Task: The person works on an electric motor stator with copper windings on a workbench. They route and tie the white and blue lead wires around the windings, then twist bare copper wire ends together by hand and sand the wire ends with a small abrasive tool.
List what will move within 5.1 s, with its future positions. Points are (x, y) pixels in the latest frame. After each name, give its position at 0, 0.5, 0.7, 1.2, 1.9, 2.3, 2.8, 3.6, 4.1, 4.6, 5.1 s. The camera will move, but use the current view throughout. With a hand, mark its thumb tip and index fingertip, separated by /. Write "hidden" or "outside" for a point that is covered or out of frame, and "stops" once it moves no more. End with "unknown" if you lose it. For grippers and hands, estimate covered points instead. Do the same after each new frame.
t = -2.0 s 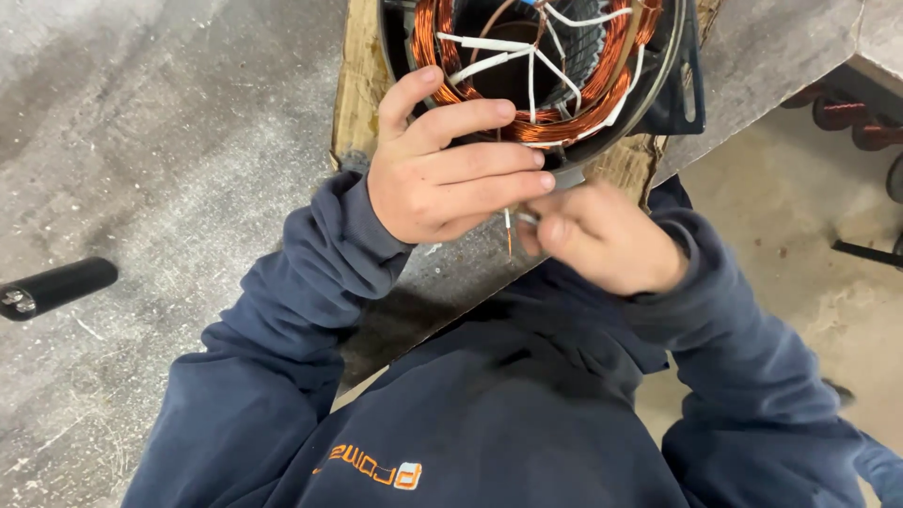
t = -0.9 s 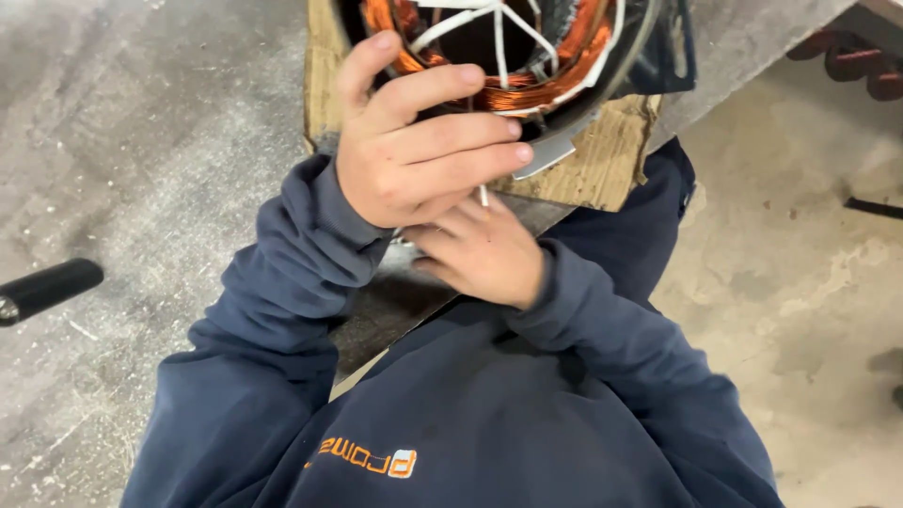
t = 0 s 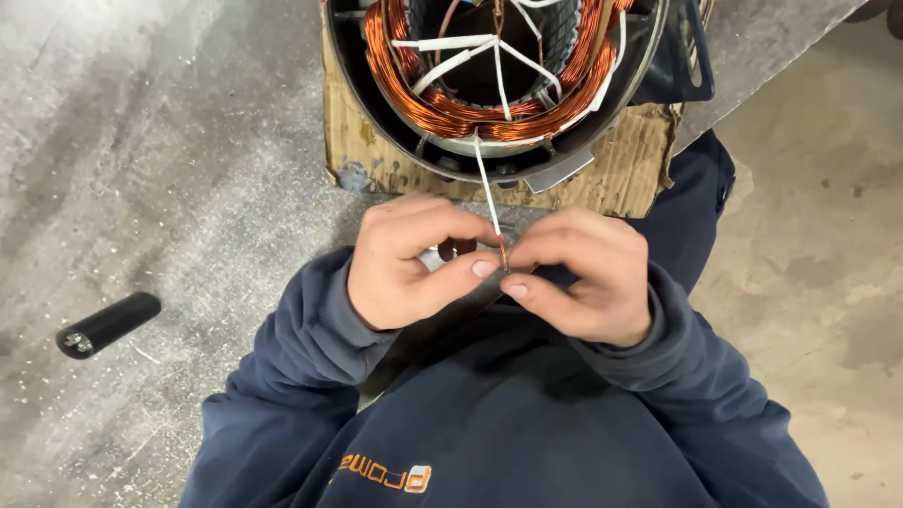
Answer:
flat gray abrasive scraper: (560, 171) (560, 171) (560, 171) (560, 171) (560, 171) (560, 171) (560, 171) (543, 170) (471, 217) (457, 213) (456, 205)
white-sleeved copper lead wire: (488, 195) (489, 192) (487, 191) (485, 190) (480, 186) (482, 183) (477, 173) (477, 173) (466, 159) (460, 150) (451, 150)
left hand: (489, 260)/(488, 240) (490, 259)/(490, 249) (490, 260)/(491, 248) (488, 261)/(482, 253) (487, 257)/(478, 242) (490, 255)/(478, 254) (454, 293)/(448, 303) (457, 248)/(481, 269) (458, 244)/(465, 255) (453, 234)/(468, 252) (455, 235)/(470, 254)
right hand: (510, 274)/(518, 251) (500, 264)/(528, 241) (500, 261)/(527, 241) (503, 263)/(528, 239) (497, 252)/(508, 233) (518, 219)/(531, 206) (581, 185)/(587, 170) (540, 187)/(557, 167) (485, 221)/(480, 210) (471, 222)/(470, 216) (471, 223)/(469, 216)

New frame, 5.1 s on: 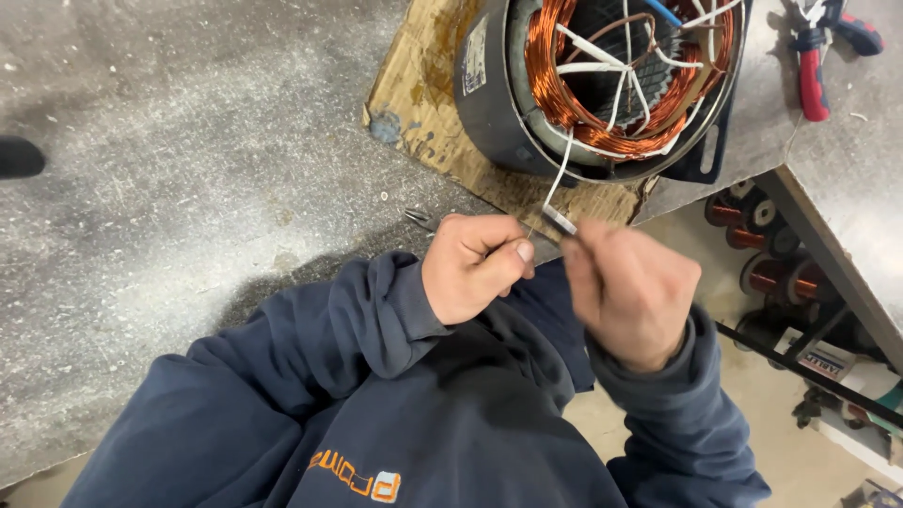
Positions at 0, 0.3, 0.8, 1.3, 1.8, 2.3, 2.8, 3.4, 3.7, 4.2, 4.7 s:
flat gray abrasive scraper: (562, 223) (550, 244) (555, 244) (570, 252) (581, 258) (581, 278) (610, 248) (586, 309) (587, 254) (601, 242) (585, 254)
white-sleeved copper lead wire: (562, 172) (564, 177) (563, 178) (565, 181) (568, 181) (578, 188) (596, 187) (613, 192) (613, 192) (626, 191) (611, 196)
left hand: (530, 247)/(525, 268) (530, 247)/(525, 268) (529, 248)/(524, 270) (528, 252)/(521, 274) (530, 253)/(525, 274) (528, 271)/(523, 283) (543, 243)/(537, 265) (541, 300)/(531, 285) (533, 288)/(556, 187) (547, 321)/(562, 194) (530, 335)/(542, 210)
right hand: (565, 243)/(574, 238) (565, 246)/(575, 242) (567, 251)/(577, 245) (567, 257)/(577, 249) (566, 263)/(573, 256) (560, 282)/(568, 273) (586, 254)/(595, 244) (564, 294)/(570, 286) (548, 247)/(553, 242) (553, 234)/(562, 224) (537, 252)/(539, 241)

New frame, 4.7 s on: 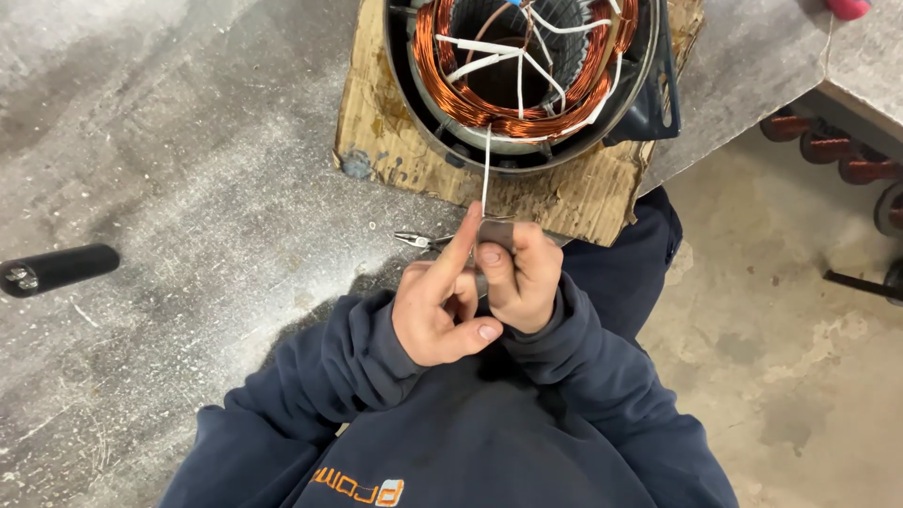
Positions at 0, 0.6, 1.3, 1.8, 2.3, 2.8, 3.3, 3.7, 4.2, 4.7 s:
flat gray abrasive scraper: (495, 233) (487, 323) (538, 220) (532, 222) (533, 221) (520, 233) (524, 231) (541, 223) (532, 236) (516, 242)
white-sleeved copper lead wire: (487, 174) (497, 186) (500, 164) (496, 162) (499, 164) (497, 168) (505, 167) (502, 168) (498, 171) (513, 173)
left hand: (493, 324)/(471, 205) (478, 369)/(474, 269) (482, 271)/(505, 203) (479, 272)/(492, 190) (484, 268)/(504, 198) (482, 297)/(501, 220) (478, 299)/(498, 211) (499, 287)/(518, 198) (499, 312)/(517, 222) (491, 278)/(512, 215)
right hand: (484, 244)/(489, 234) (487, 296)/(493, 290) (522, 233)/(530, 223) (508, 228)/(550, 228) (513, 227)/(556, 227) (516, 248)/(539, 244) (517, 249)/(549, 248) (521, 221)/(555, 225) (523, 247)/(548, 247) (503, 258)/(526, 248)

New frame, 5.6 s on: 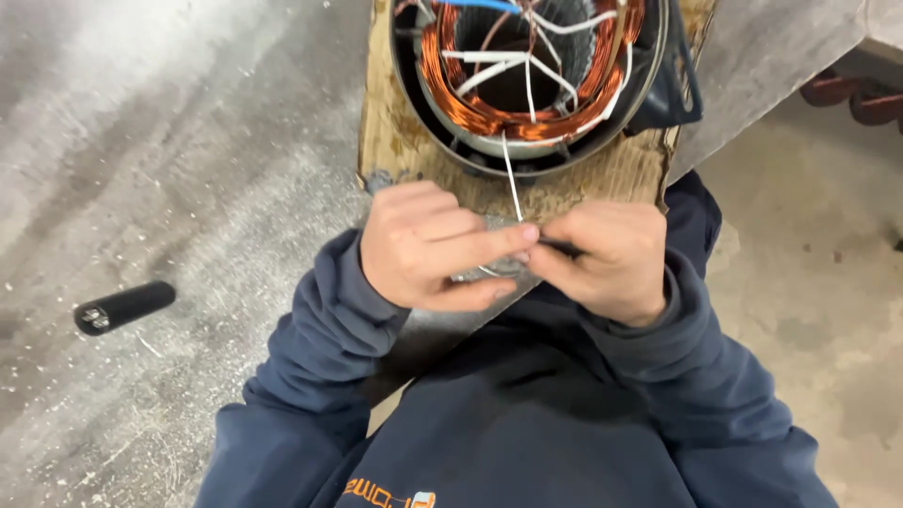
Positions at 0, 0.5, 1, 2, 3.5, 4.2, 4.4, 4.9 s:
flat gray abrasive scraper: (553, 244) (574, 292) (542, 235) (516, 232) (527, 237) (537, 244) (550, 259) (485, 261)
white-sleeved copper lead wire: (511, 181) (490, 163) (501, 173) (507, 170) (527, 167) (528, 171) (533, 174) (515, 169)
left hand: (510, 278)/(537, 225) (513, 330)/(545, 273) (500, 272)/(529, 207) (471, 254)/(506, 205) (525, 268)/(537, 224) (525, 262)/(538, 229) (530, 282)/(547, 249) (521, 283)/(537, 230)
right hand: (523, 243)/(545, 241) (536, 298)/(561, 289) (515, 248)/(530, 229) (508, 250)/(511, 231) (530, 230)/(518, 237) (528, 242)/(514, 243) (534, 263)/(518, 263) (505, 263)/(479, 248)

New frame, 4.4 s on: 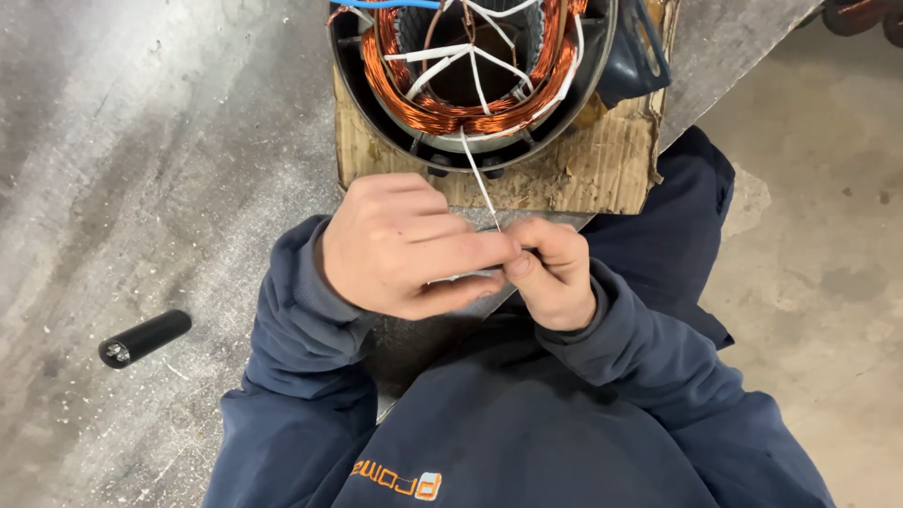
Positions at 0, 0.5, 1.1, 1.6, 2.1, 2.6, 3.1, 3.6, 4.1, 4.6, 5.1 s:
flat gray abrasive scraper: (528, 254) (467, 263) (536, 276) (536, 240) (537, 220) (570, 250) (543, 227) (525, 211) (521, 211) (785, 287) (534, 211)
white-sleeved copper lead wire: (480, 179) (466, 175) (471, 183) (493, 199) (492, 200) (503, 183) (515, 164) (537, 183) (543, 188) (524, 185) (519, 188)
left hand: (498, 283)/(506, 250) (491, 284)/(495, 232) (471, 247)/(491, 217) (509, 207)/(502, 178) (494, 203)/(503, 182) (506, 185)/(497, 168) (513, 166)/(510, 150) (515, 195)/(523, 169) (520, 189)/(521, 169) (528, 190)/(520, 168) (518, 198)/(513, 172)
right hand: (510, 261)/(499, 261) (485, 264)/(461, 250) (521, 287)/(510, 283) (523, 273)/(519, 253) (551, 233)/(530, 245) (557, 265)/(565, 233) (564, 227)/(546, 203) (549, 221)/(543, 196) (551, 220)/(544, 204) (749, 313)/(757, 254) (548, 225)/(553, 190)

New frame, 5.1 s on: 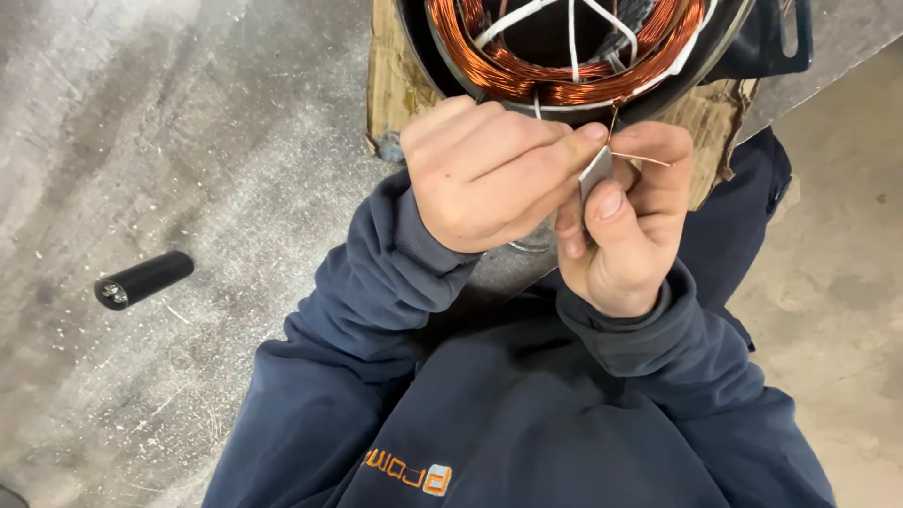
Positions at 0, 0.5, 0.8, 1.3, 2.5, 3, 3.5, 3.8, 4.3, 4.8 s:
flat gray abrasive scraper: (594, 175) (770, 278) (600, 208) hidden (582, 264) (621, 285) (653, 302) (626, 256) (563, 199) (559, 186)
white-sleeved copper lead wire: (600, 148) (584, 161) (587, 171) (572, 178) (534, 210) (545, 202) (551, 193) (525, 164) (506, 149) (509, 144)
left hand: (585, 158)/(594, 125) (579, 157)/(584, 131) (569, 171)/(578, 144) (541, 175)/(566, 153) (521, 203)/(527, 193) (544, 194)/(552, 178) (561, 208)/(568, 178) (563, 249)/(580, 239) (481, 215)/(482, 188) (493, 223)/(508, 180)
right hand: (611, 195)/(621, 151) (756, 297)/(804, 225) (617, 222)/(645, 160) (690, 270)/(698, 241) (598, 261)/(604, 248) (568, 240)/(557, 233) (626, 325)/(635, 276) (618, 255)/(598, 245) (538, 220)/(542, 190) (538, 207)/(543, 195)

